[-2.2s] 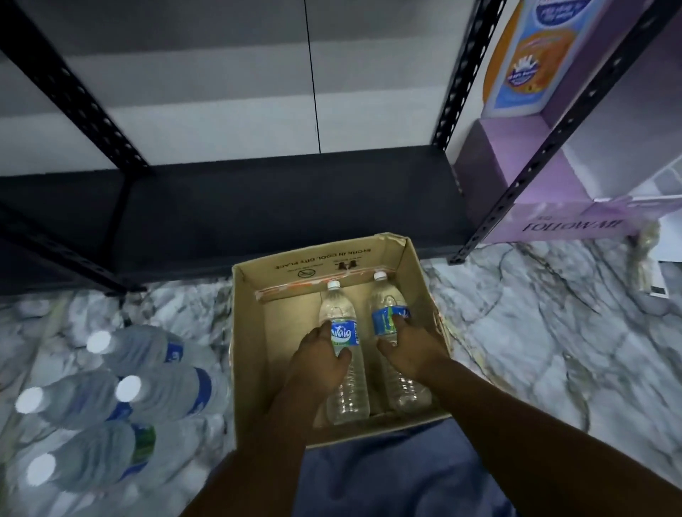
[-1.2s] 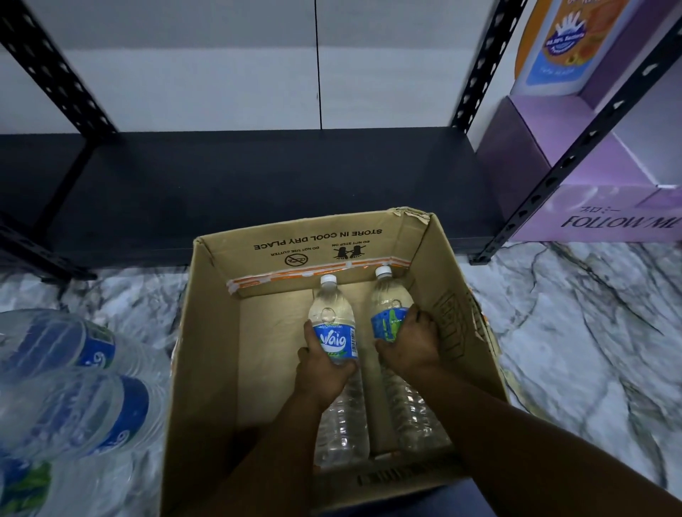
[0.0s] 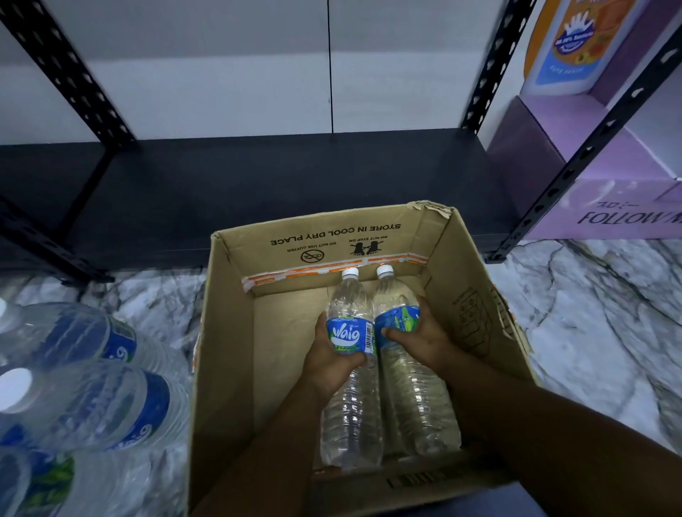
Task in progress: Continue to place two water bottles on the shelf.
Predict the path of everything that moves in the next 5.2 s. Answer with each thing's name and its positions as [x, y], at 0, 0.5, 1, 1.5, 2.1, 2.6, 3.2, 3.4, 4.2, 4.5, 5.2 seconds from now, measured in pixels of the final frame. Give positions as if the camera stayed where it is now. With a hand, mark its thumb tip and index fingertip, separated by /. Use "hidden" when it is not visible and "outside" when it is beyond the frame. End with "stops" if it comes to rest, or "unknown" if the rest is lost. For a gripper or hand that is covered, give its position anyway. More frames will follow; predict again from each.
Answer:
clear water bottle with blue label: [351, 371] [350, 369] [348, 370] [345, 380] [344, 373] [344, 360] [343, 338] [338, 322] hidden hidden hidden
clear water bottle with blue label: [410, 362] [412, 359] [413, 360] [416, 368] [416, 360] [416, 350] [420, 338] [429, 320] hidden hidden hidden
left hand: [367, 364]/[338, 316] [371, 362]/[335, 307] [364, 358]/[345, 312] [370, 371]/[344, 311] [357, 358]/[324, 297] [359, 327]/[315, 272] [357, 315]/[310, 245] [354, 297]/[300, 219] unknown
right hand: [382, 334]/[406, 300] [392, 326]/[410, 298] [391, 321]/[411, 296] [391, 325]/[415, 289] [396, 326]/[413, 274] [394, 313]/[430, 249] [400, 305]/[436, 233] [406, 285]/[445, 203] unknown

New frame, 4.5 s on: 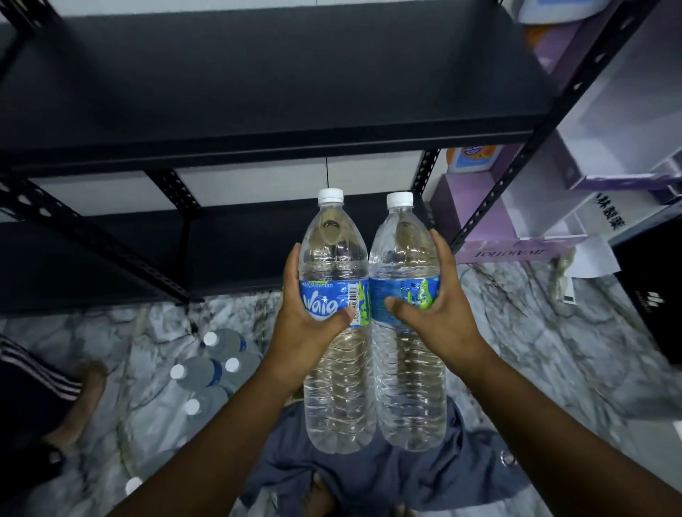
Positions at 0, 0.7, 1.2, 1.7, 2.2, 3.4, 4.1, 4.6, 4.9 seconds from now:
clear water bottle with blue label: [337, 325] [330, 393] hidden hidden hidden hidden hidden hidden hidden
clear water bottle with blue label: [407, 325] [562, 393] hidden hidden hidden hidden hidden hidden hidden
left hand: [347, 312]/[303, 246] [368, 328]/[223, 120] unknown
right hand: [391, 304]/[429, 235] [493, 329]/[640, 78] unknown

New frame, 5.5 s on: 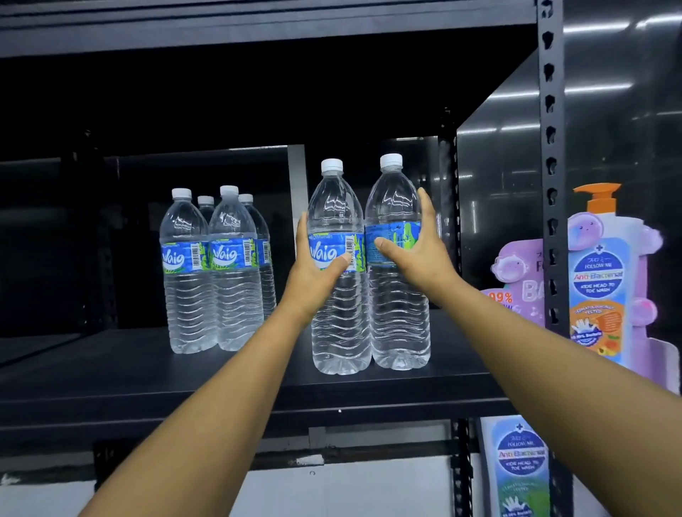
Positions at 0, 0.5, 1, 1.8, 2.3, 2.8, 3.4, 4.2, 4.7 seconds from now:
clear water bottle with blue label: [396, 265] [396, 266] [393, 267] [387, 265] [383, 262] stops
left hand: [346, 256]/[305, 210] [371, 283]/[306, 236] [364, 284]/[306, 239] [360, 282]/[309, 242] [359, 283]/[314, 243] [360, 280]/[317, 244] [359, 279]/[319, 244] [352, 285]/[316, 254] [349, 289]/[329, 261]
right hand: [376, 240]/[420, 186] [372, 279]/[426, 222] [375, 279]/[425, 226] [369, 278]/[416, 230] [366, 275]/[408, 231] [364, 274]/[403, 233] [364, 272]/[401, 234] [367, 280]/[397, 245] [372, 281]/[389, 256]

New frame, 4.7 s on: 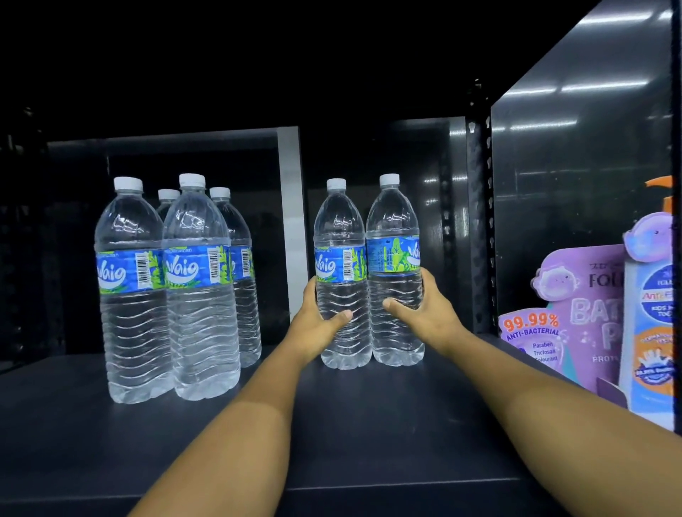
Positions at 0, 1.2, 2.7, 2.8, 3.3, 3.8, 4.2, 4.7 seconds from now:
left hand: [354, 313]/[328, 274] [351, 313]/[323, 277] [348, 305]/[320, 257] stops
right hand: [383, 303]/[406, 269] [387, 306]/[406, 265] [386, 300]/[416, 247] stops

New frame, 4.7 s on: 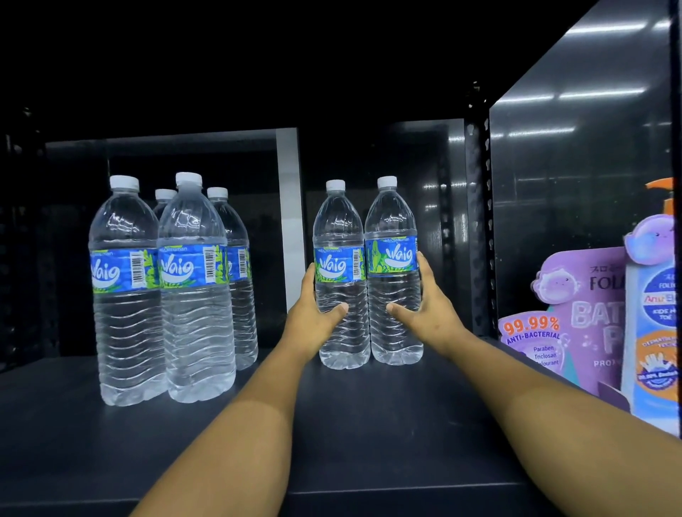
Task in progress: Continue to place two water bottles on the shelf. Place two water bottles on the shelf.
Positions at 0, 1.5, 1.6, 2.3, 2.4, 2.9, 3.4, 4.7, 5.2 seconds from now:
left hand: [346, 307]/[320, 261] [352, 380]/[333, 357] [347, 382]/[328, 357] [291, 492]/[283, 420] outside/[277, 438] outside unknown
right hand: [387, 307]/[415, 250] [387, 377]/[407, 353] [386, 383]/[406, 353] [361, 502]/[410, 418] outside/[414, 443] outside unknown

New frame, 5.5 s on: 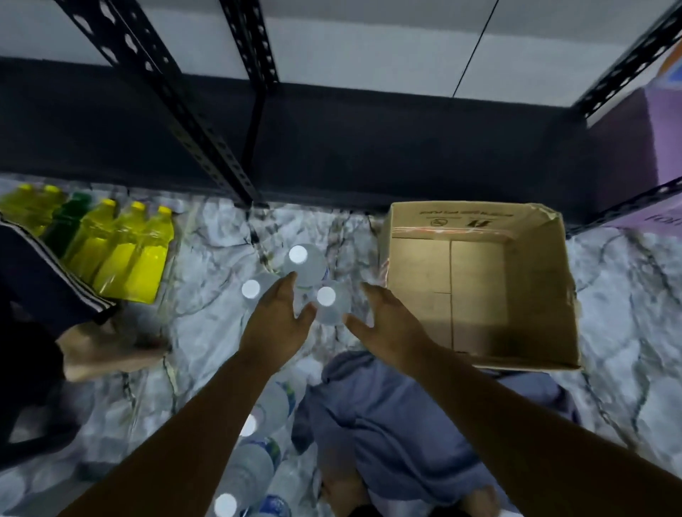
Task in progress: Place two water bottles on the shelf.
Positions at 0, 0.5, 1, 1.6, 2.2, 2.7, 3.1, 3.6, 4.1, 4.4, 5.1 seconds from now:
clear water bottle with blue label: [305, 267] [305, 267] [309, 263] [318, 252] [318, 254] [318, 252] [316, 253] [320, 251] [322, 252] [321, 255] [339, 237]
clear water bottle with blue label: [331, 304] [331, 304] [338, 293] [346, 278] [348, 277] [347, 274] [347, 273] [350, 273] [352, 272] [355, 275] [390, 259]
left hand: [314, 301]/[293, 269] [306, 282]/[292, 247] [313, 267]/[302, 236] [325, 252]/[313, 221] [332, 261]/[314, 226] [328, 260]/[317, 217] [326, 263]/[318, 221] [330, 258]/[325, 220] [331, 254]/[326, 220] [334, 249]/[321, 219] [358, 228]/[339, 188]
right hand: [343, 315]/[360, 281] [311, 317]/[334, 277] [323, 303]/[348, 269] [336, 278]/[358, 254] [336, 272]/[360, 251] [332, 268]/[360, 244] [332, 268]/[361, 245] [331, 263]/[369, 242] [343, 261]/[376, 237] [343, 263]/[373, 233] [374, 238]/[412, 197]

